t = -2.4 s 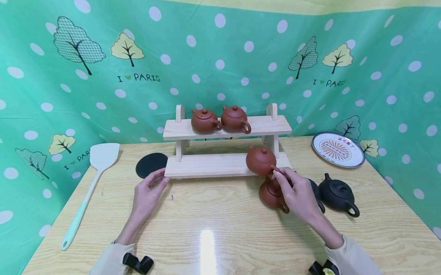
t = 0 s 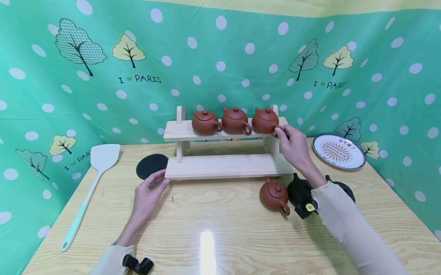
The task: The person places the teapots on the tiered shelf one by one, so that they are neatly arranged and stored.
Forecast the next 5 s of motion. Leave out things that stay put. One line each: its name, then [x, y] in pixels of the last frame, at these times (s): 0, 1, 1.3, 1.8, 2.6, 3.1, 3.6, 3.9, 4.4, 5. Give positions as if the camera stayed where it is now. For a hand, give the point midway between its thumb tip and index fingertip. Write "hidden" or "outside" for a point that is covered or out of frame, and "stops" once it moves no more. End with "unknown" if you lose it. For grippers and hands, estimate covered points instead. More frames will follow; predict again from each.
right hand: [274, 131] [272, 127] [275, 128] [282, 137] [286, 178] [285, 198] [285, 205] [283, 209] stops

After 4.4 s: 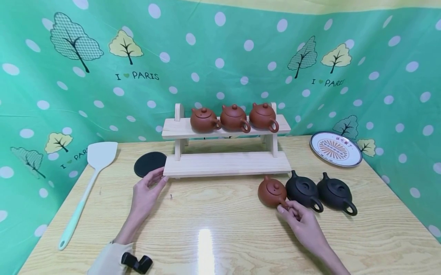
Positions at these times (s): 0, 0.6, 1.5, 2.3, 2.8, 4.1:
small reddish-brown clay teapot: [272, 193] [272, 193] [263, 193] [251, 185] [241, 180] [220, 169]
right hand: [277, 210] [280, 209] [273, 206] [262, 198] [253, 193] [230, 180]

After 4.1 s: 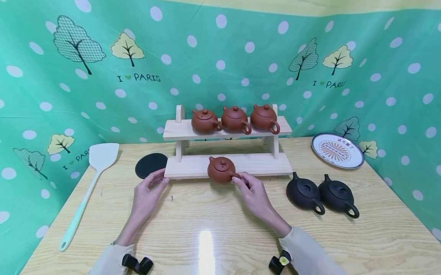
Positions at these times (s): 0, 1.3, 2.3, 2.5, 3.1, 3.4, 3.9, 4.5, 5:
small reddish-brown clay teapot: [221, 170] [208, 163] stops
right hand: [231, 182] [214, 174] [215, 170] [221, 170] [243, 178] [255, 182] [273, 189] [294, 196] [314, 201]

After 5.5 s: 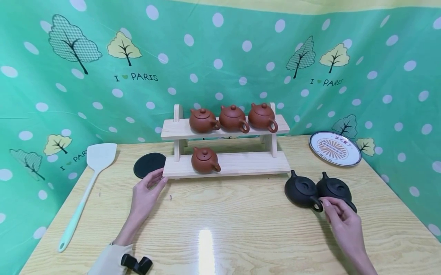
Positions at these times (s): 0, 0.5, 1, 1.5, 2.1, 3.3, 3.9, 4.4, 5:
black clay teapot: [301, 192] [301, 192] [301, 191] [301, 193] [302, 194] [295, 187] [283, 182] [274, 178] [264, 173]
right hand: [324, 202] [320, 204] [314, 207] [314, 208] [317, 208] [312, 203] [299, 197] [290, 193] [280, 187]

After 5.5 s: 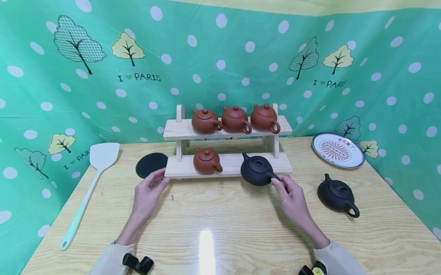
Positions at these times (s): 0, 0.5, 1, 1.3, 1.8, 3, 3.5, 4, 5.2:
black clay teapot: [257, 170] [250, 168] [245, 166] [243, 164] [240, 162] stops
right hand: [271, 183] [263, 180] [258, 178] [255, 176] [251, 174] [248, 172] [268, 175] [297, 183] [353, 203]

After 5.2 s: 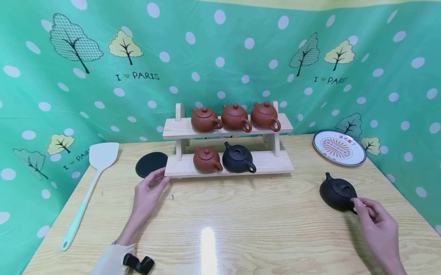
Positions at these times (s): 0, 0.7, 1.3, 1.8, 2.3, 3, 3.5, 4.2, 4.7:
black clay teapot: [338, 194] [338, 194] [338, 194] [339, 195] [339, 194] [337, 193] [332, 189] [319, 181] [310, 178]
right hand: [355, 202] [362, 208] [358, 211] [358, 211] [358, 210] [357, 209] [351, 204] [339, 196] [329, 192]

